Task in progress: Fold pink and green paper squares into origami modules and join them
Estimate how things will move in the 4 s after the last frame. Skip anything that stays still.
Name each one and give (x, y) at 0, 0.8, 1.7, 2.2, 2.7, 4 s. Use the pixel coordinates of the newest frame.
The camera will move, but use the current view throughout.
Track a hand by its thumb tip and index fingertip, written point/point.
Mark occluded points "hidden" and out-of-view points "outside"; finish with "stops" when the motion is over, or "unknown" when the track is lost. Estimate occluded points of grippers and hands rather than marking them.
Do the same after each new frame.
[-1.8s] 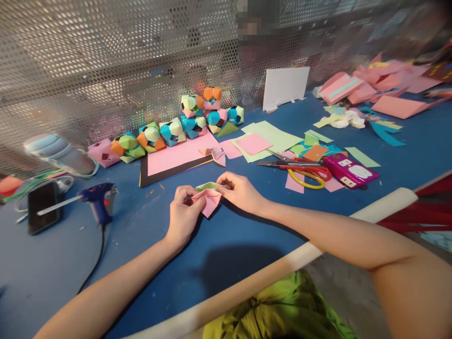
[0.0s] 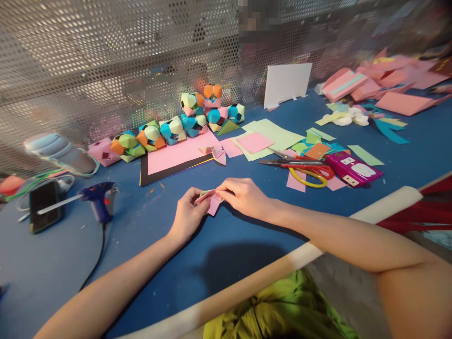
green origami module: (206, 192) (207, 209) (211, 207) (215, 213) (210, 210) (213, 216)
left hand: (211, 198)/(208, 199) (207, 195)/(207, 189) (201, 188)/(214, 183) (207, 191)/(209, 199) (205, 190)/(210, 193) (212, 195)/(215, 196)
right hand: (218, 191)/(218, 198) (214, 191)/(217, 190) (219, 185)/(211, 182) (218, 191)/(218, 193) (214, 186)/(216, 189) (216, 189)/(212, 191)

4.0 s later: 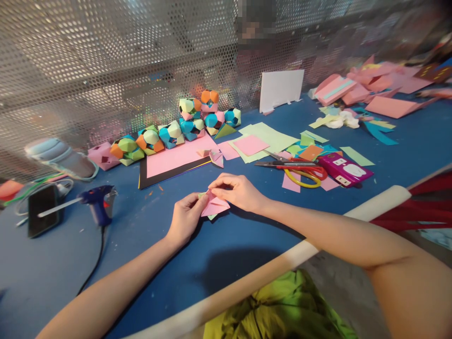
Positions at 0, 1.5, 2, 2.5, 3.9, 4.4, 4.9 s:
green origami module: (211, 217) (217, 212) (220, 212) (219, 212) stops
left hand: (210, 196)/(213, 198) (207, 195)/(207, 188) (212, 196)/(211, 196) (208, 194)/(211, 198) (211, 200)/(209, 192) stops
right hand: (213, 191)/(210, 193) (211, 192)/(222, 196) (211, 196)/(219, 200) (213, 197)/(212, 193) (220, 200)/(211, 200) (218, 197)/(211, 196) (218, 200)/(209, 200)

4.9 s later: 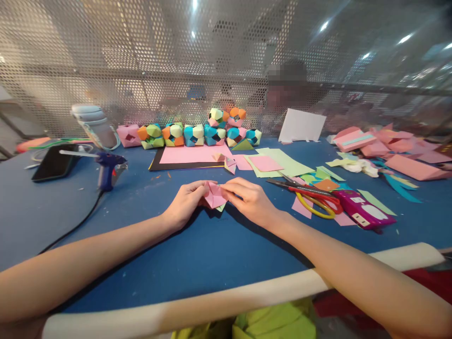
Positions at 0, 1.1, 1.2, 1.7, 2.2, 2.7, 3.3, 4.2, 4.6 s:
pink origami module: (214, 196) (216, 200) (213, 198) (220, 202) (219, 203) (219, 205) (223, 205) (222, 208) (221, 210)
green origami module: (221, 207) (227, 195) (228, 195) (235, 184) stops
left hand: (212, 188)/(219, 185) (214, 188)/(216, 189) (211, 185)/(213, 187) (217, 188)/(219, 189) (217, 189)/(220, 194) (220, 192)/(217, 199) (220, 192)/(223, 197) (222, 194)/(223, 201) (222, 195)/(222, 203)
right hand: (225, 193)/(216, 191) (227, 188)/(222, 194) (231, 185)/(224, 192) (226, 190)/(235, 207) (224, 192)/(226, 206) (222, 194)/(222, 204) (224, 193)/(227, 202) (224, 198)/(223, 204) (223, 199)/(224, 205)

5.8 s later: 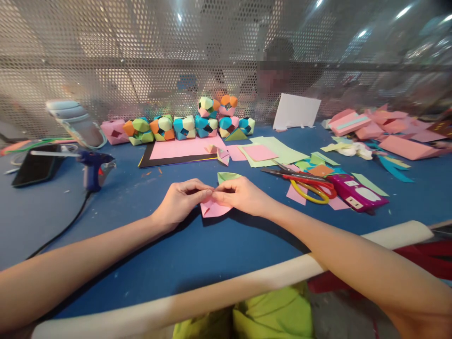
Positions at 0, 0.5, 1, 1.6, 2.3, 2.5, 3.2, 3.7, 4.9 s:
pink origami module: (213, 206) (216, 206) (215, 197) (218, 205) (211, 184) (212, 187) (211, 194) (212, 199) (212, 188)
left hand: (213, 193)/(214, 195) (213, 193)/(215, 196) (209, 187)/(207, 192) (211, 195)/(205, 198) (203, 185)/(197, 186) (211, 192)/(201, 187) (213, 186)/(218, 194) (214, 187)/(218, 187) (206, 190)/(196, 192)
right hand: (212, 197)/(217, 204) (212, 197)/(226, 207) (215, 191)/(227, 201) (215, 189)/(218, 203) (216, 189)/(221, 197) (221, 187)/(220, 195) (212, 183)/(220, 201) (215, 189)/(220, 205) (215, 181)/(223, 197)

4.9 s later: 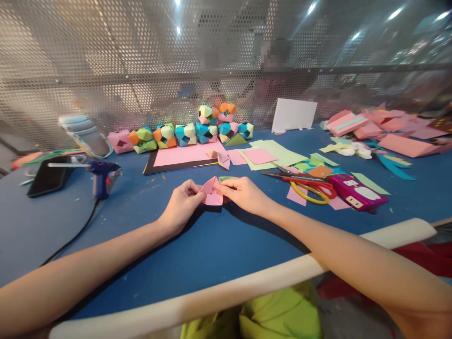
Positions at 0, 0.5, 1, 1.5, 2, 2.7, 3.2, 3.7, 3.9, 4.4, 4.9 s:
pink origami module: (213, 192) (214, 196) (214, 198) (212, 202) (210, 196) (209, 196) (212, 199) (206, 194) (204, 192) (203, 195) (210, 195)
left hand: (208, 194)/(199, 196) (214, 190)/(216, 190) (216, 192)/(219, 195) (217, 195)/(214, 202) (212, 190)/(210, 195) (207, 194)/(200, 195) (209, 194)/(207, 194) unknown
right hand: (216, 185)/(225, 200) (217, 189)/(222, 202) (218, 192)/(221, 203) (217, 195)/(220, 207) (216, 188)/(220, 202) (216, 189)/(223, 202) (217, 187)/(226, 202) (234, 159)/(231, 173) (240, 172)/(233, 166) (229, 182)/(225, 181) (225, 181)/(224, 174)

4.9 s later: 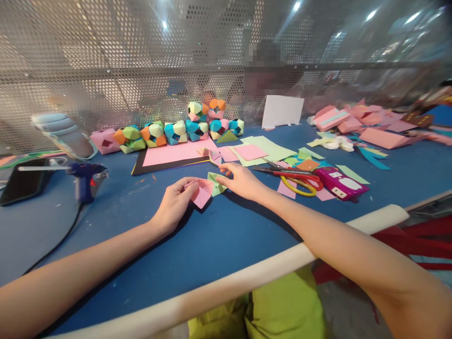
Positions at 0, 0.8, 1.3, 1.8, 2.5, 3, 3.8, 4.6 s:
pink origami module: (202, 193) (191, 184) (198, 187) (200, 194) (203, 206) stops
green origami module: (216, 184) (196, 190) (205, 191) (201, 192) (199, 193) (198, 191) (199, 194) (202, 196)
left hand: (201, 182)/(204, 183) (204, 187)/(204, 181) (203, 191)/(212, 180) (202, 194)/(206, 181) (202, 189)/(202, 191) (200, 189)/(203, 187) (205, 193)/(200, 193) (205, 193)/(202, 195)
right hand: (217, 178)/(216, 172) (205, 186)/(210, 188) (209, 184)/(212, 187) (206, 186)/(211, 184) (207, 186)/(213, 192) (203, 194)/(205, 192) (204, 187)/(205, 191) (204, 188)/(200, 188)

